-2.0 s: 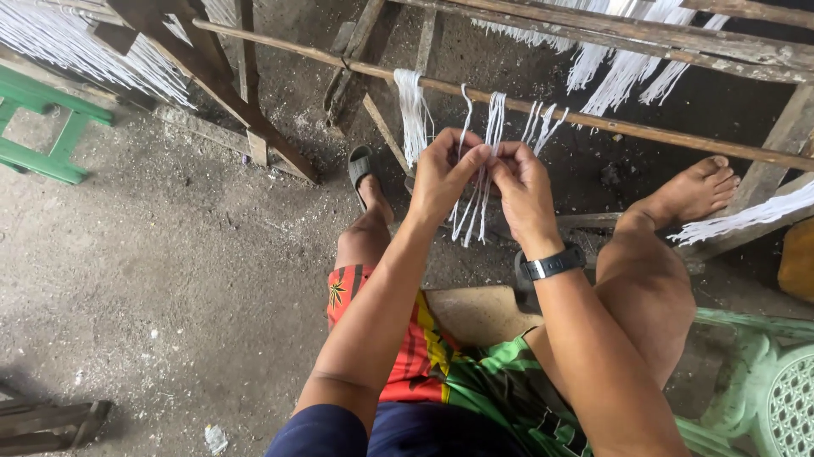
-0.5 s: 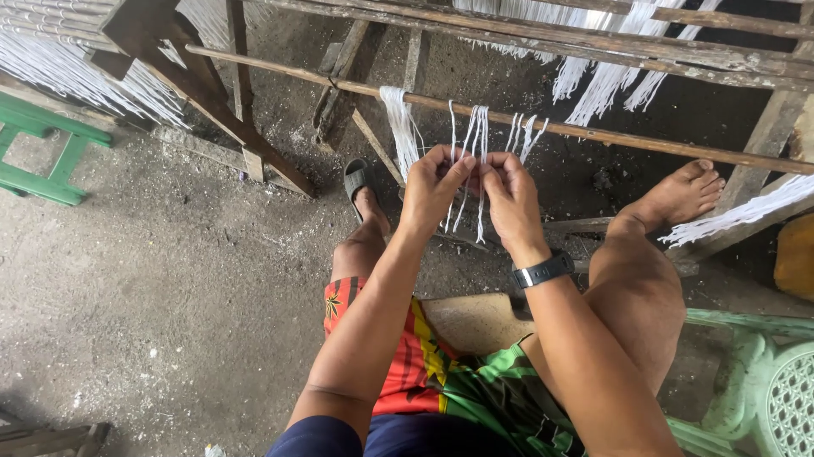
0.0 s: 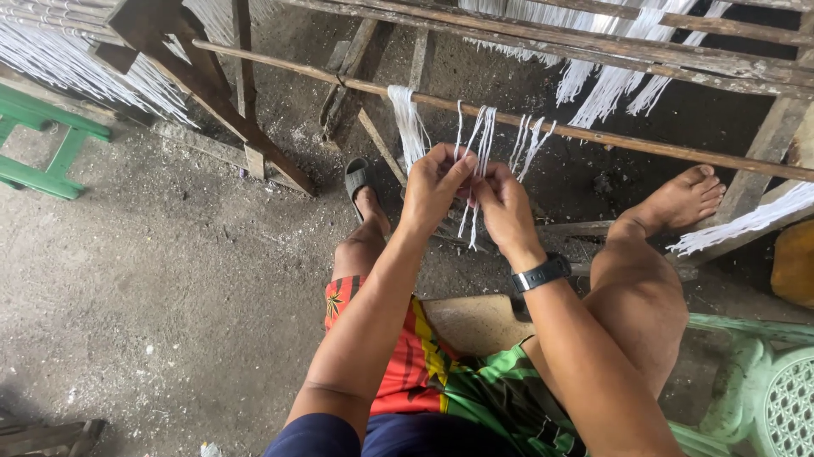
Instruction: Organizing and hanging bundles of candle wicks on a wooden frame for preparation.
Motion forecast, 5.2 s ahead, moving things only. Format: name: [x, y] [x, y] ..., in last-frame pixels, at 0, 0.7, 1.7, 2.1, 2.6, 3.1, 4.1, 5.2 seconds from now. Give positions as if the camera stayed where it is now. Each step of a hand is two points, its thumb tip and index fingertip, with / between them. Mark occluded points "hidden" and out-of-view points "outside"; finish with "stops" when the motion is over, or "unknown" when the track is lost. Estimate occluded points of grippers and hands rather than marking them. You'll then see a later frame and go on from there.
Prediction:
bundle of white candle wicks: [408, 124] [408, 124] [408, 124] [408, 124] [408, 124] [408, 124] [408, 124] [418, 138]
bundle of white candle wicks: [477, 170] [479, 168] [480, 173] [477, 175] [473, 179] [469, 176] [485, 158] [521, 150]
left hand: [474, 160]/[477, 161] [476, 154]/[480, 153] [465, 159]/[478, 169] [463, 161]/[475, 167] [466, 175]/[467, 179] [466, 174]/[468, 178] [481, 137]/[477, 120] [409, 126]/[413, 112]
right hand: [475, 179]/[468, 178] [482, 174]/[467, 178] [473, 181]/[463, 197] [470, 184]/[458, 200] [467, 197]/[461, 207] [466, 197]/[457, 208] [526, 180]/[526, 167] [466, 167]/[465, 153]

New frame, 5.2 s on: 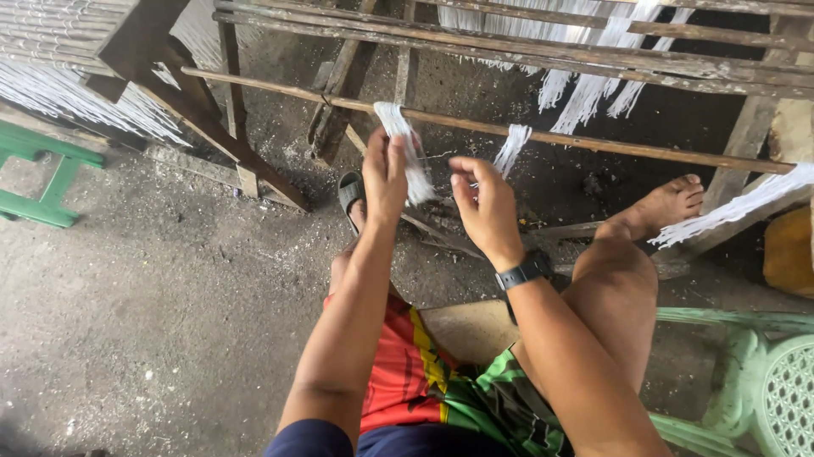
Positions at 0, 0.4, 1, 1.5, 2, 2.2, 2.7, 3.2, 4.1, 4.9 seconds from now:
bundle of white candle wicks: [406, 150] [393, 171] [398, 152] [398, 152] [398, 152] [398, 152] [398, 152] [398, 152] [413, 178] [401, 156]
left hand: [397, 138]/[401, 125] [411, 157]/[404, 146] [421, 195]/[418, 184] [455, 232]/[453, 232] [458, 236]/[456, 236] [462, 229]/[466, 233] [466, 238]/[450, 244] [432, 230]/[426, 232] [417, 155]/[414, 151] [434, 216]/[440, 217]
right hand: [455, 175]/[453, 162] [417, 164]/[418, 152] [452, 172]/[444, 166] [445, 186]/[438, 182] [451, 189]/[446, 187] [452, 190]/[446, 189] [449, 194]/[442, 194] [453, 180]/[452, 183] [439, 177]/[438, 173] [452, 203]/[452, 192]

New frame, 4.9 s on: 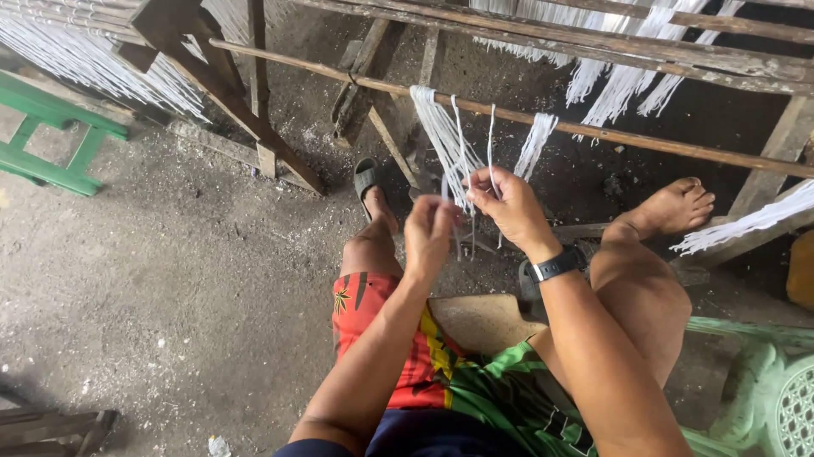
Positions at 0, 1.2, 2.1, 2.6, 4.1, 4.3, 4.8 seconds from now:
bundle of white candle wicks: [445, 142] [445, 142] [445, 142] [445, 142] [422, 162] [424, 159] [428, 157]
left hand: [449, 204]/[455, 206] [450, 188]/[454, 168] [406, 130]/[421, 133] [459, 197]/[462, 198] [426, 134]/[425, 137] [428, 134]/[428, 135] [437, 141]/[432, 138]
right hand: [468, 192]/[468, 182] [465, 199]/[465, 186] [467, 186]/[468, 183] [470, 175]/[458, 176] [480, 172]/[455, 160] [484, 173]/[459, 161] [463, 175]/[457, 163]

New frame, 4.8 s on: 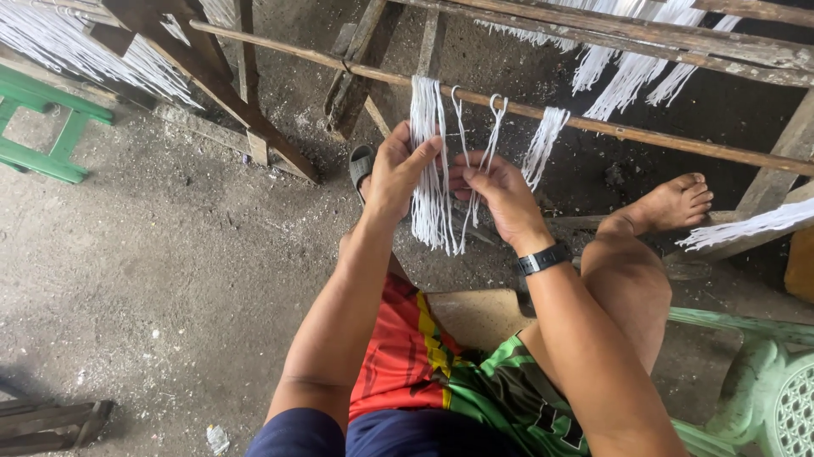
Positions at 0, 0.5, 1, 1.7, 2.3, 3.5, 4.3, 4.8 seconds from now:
bundle of white candle wicks: [430, 163] [425, 158] [406, 146] [438, 167] [423, 129] stops
left hand: [438, 138]/[433, 133] [442, 149]/[435, 140] [413, 138]/[412, 129] [446, 144]/[445, 148] [470, 213]/[463, 214] [469, 224]/[467, 226] [375, 182]/[373, 178] [474, 228]/[475, 232]
right hand: [465, 174]/[459, 159] [458, 176]/[460, 177] [495, 154]/[492, 158] [454, 186]/[458, 180] [451, 193]/[456, 186] [465, 197]/[460, 191] [476, 217]/[477, 215] [462, 221]/[465, 217]

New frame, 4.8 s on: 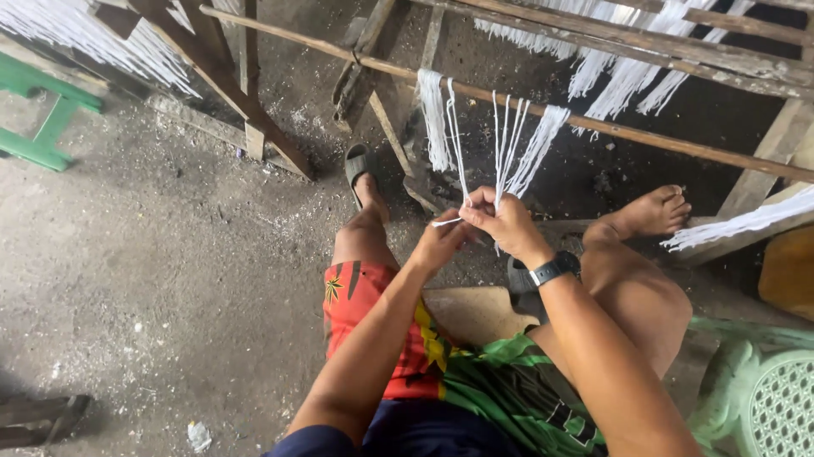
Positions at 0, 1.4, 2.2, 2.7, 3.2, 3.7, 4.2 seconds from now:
left hand: [474, 222]/[475, 226] [440, 204]/[444, 209] [466, 179]/[464, 173] [427, 192]/[425, 194] [475, 150]/[474, 128] [507, 138]/[507, 139] [495, 141]/[505, 134]
right hand: [464, 213]/[467, 210] [477, 204]/[483, 207] [463, 212]/[469, 210] [487, 190]/[478, 191] [472, 197]/[464, 193] [487, 181]/[478, 167] [526, 174]/[542, 147]

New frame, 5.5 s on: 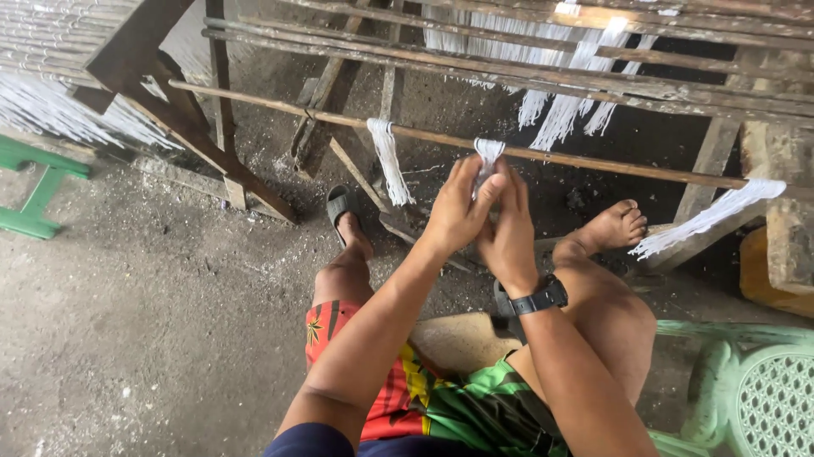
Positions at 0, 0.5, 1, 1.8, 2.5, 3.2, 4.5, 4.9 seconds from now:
bundle of white candle wicks: [485, 171] [475, 189] stops
long thin wooden stick: hidden hidden hidden [591, 113] [493, 236] [498, 219] stops
left hand: [504, 180]/[492, 165] [453, 309]/[439, 285] [476, 117]/[470, 109] [434, 130]/[431, 114] [368, 370]/[373, 363] [364, 360]/[371, 367] [362, 358]/[364, 374] [365, 358]/[364, 374]
right hand: [483, 209]/[501, 157] [566, 198]/[575, 169] [567, 178]/[581, 158] [583, 180]/[589, 159] [781, 181]/[786, 188] [731, 188]/[775, 184] outside outside/[716, 273]

